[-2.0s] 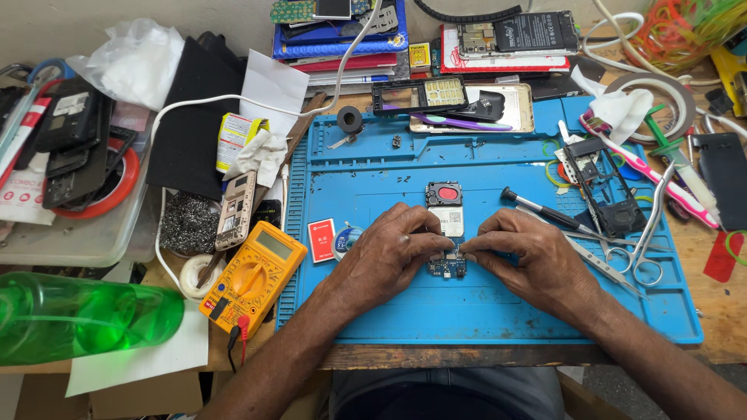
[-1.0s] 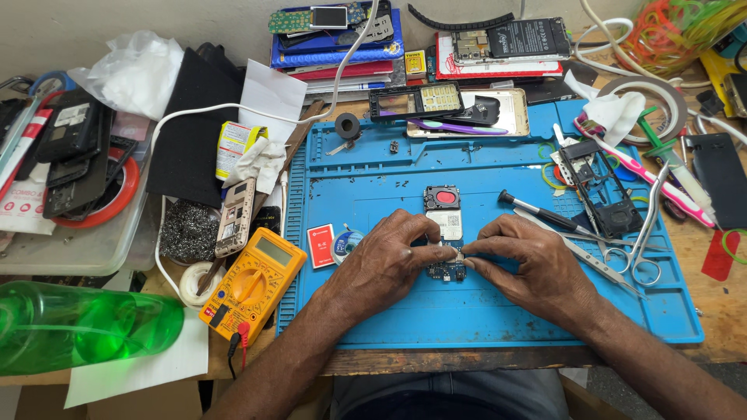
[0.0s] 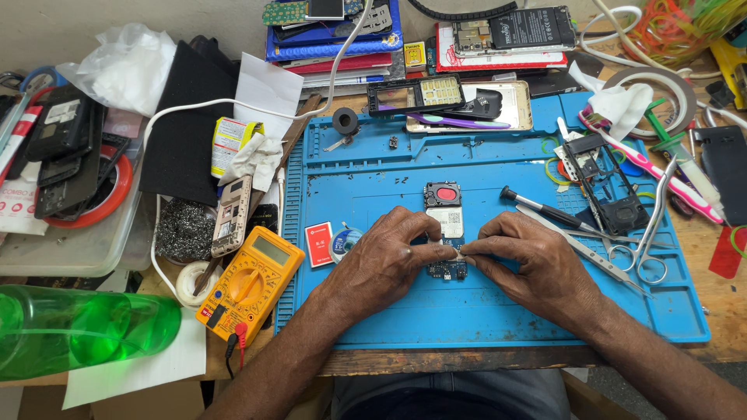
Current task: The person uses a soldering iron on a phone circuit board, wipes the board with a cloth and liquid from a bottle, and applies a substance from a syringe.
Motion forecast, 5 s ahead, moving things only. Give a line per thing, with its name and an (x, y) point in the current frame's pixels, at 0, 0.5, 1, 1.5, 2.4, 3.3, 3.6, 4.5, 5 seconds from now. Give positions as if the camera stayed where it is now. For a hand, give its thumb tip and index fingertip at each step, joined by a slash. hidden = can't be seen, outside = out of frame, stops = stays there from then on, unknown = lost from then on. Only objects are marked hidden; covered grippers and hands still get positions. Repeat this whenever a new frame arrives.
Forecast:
small metal connector: (459, 253) (459, 252) (459, 252) (459, 253) (478, 268) (475, 267) (474, 267) (476, 268) (504, 262)
left hand: (423, 261)/(454, 257) (421, 258)/(455, 257) (420, 258)/(455, 257) (421, 258)/(456, 257) (443, 282)/(450, 262) (463, 308)/(467, 280) (461, 301)/(464, 275) (461, 301)/(459, 274) (443, 254)/(463, 235)
right hand: (473, 266)/(466, 252) (474, 266)/(467, 252) (473, 265)/(467, 251) (474, 266)/(469, 252) (497, 262)/(489, 249) (508, 264)/(492, 253) (503, 273)/(485, 262) (491, 275)/(488, 260) (507, 276)/(509, 269)

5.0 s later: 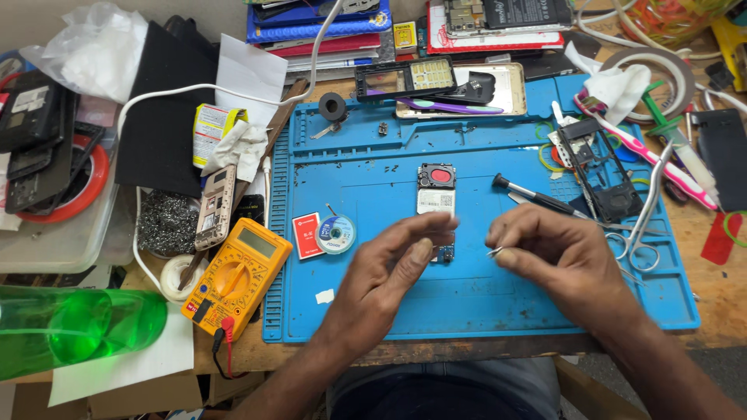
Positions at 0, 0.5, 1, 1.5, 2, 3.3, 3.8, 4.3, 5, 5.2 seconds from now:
flux syringe with green plunger: (684, 149) (684, 149) (684, 149) (684, 149) (684, 149) (689, 148) (538, 190) (522, 199) stops
small metal connector: (494, 252) (510, 240) (471, 233) stops
left hand: (430, 245)/(451, 225) (428, 250)/(441, 214) (425, 264)/(433, 230) (422, 260)/(427, 218) (403, 221)/(390, 178) (426, 266)/(429, 197) stops
right hand: (497, 267)/(499, 259) (523, 238)/(518, 229) (476, 238)/(469, 224) (531, 228)/(527, 208) (743, 167)/outside (698, 133)/outside (539, 199)/(624, 142) (518, 214)/(582, 164) stops

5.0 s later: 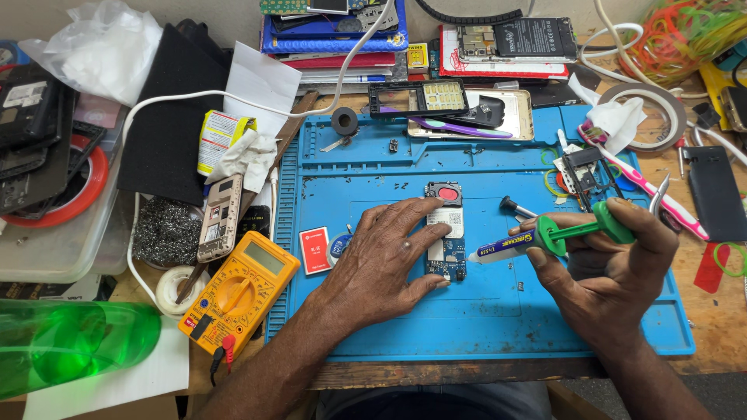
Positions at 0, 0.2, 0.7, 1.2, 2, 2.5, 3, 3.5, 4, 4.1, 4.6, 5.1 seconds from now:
right hand: (535, 251)/(608, 211) (535, 252)/(610, 210) (536, 254)/(613, 211) (539, 256)/(617, 216) (540, 255)/(618, 217) (548, 250)/(627, 214) (547, 245)/(631, 209) (545, 243)/(626, 208) (538, 244)/(619, 204) (537, 244)/(616, 205) (535, 245)/(614, 204) (535, 248)/(613, 210)

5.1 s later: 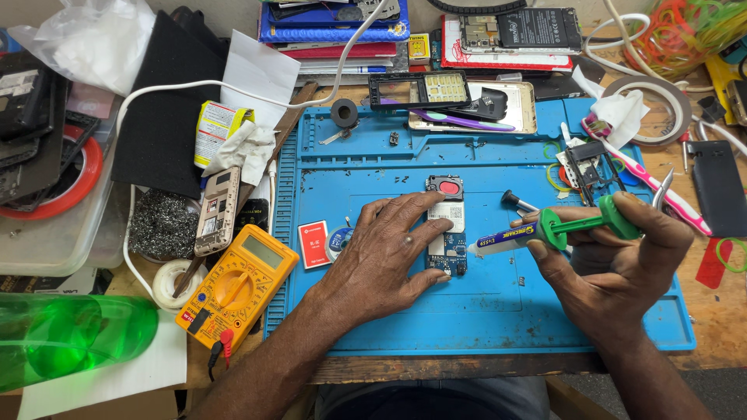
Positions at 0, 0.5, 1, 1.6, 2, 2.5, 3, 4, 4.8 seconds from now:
right hand: (538, 244)/(619, 206) (542, 243)/(625, 208) (546, 243)/(627, 207) (554, 238)/(636, 208) (552, 239)/(635, 209) (545, 238)/(629, 205) (549, 234)/(635, 204) (553, 237)/(640, 208) (548, 241)/(629, 209)

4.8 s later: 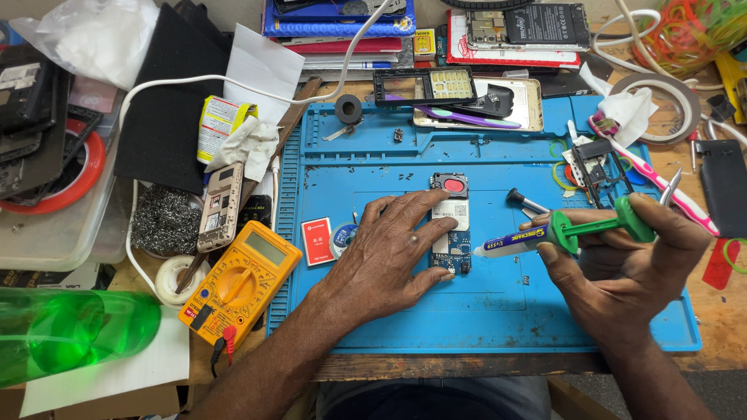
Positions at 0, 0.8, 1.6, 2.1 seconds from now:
flux syringe with green plunger: (553, 232) (555, 223) (563, 223) (677, 203)
right hand: (553, 242)/(637, 210) (551, 236)/(637, 202) (558, 234)/(648, 207) (634, 210)/(716, 164)

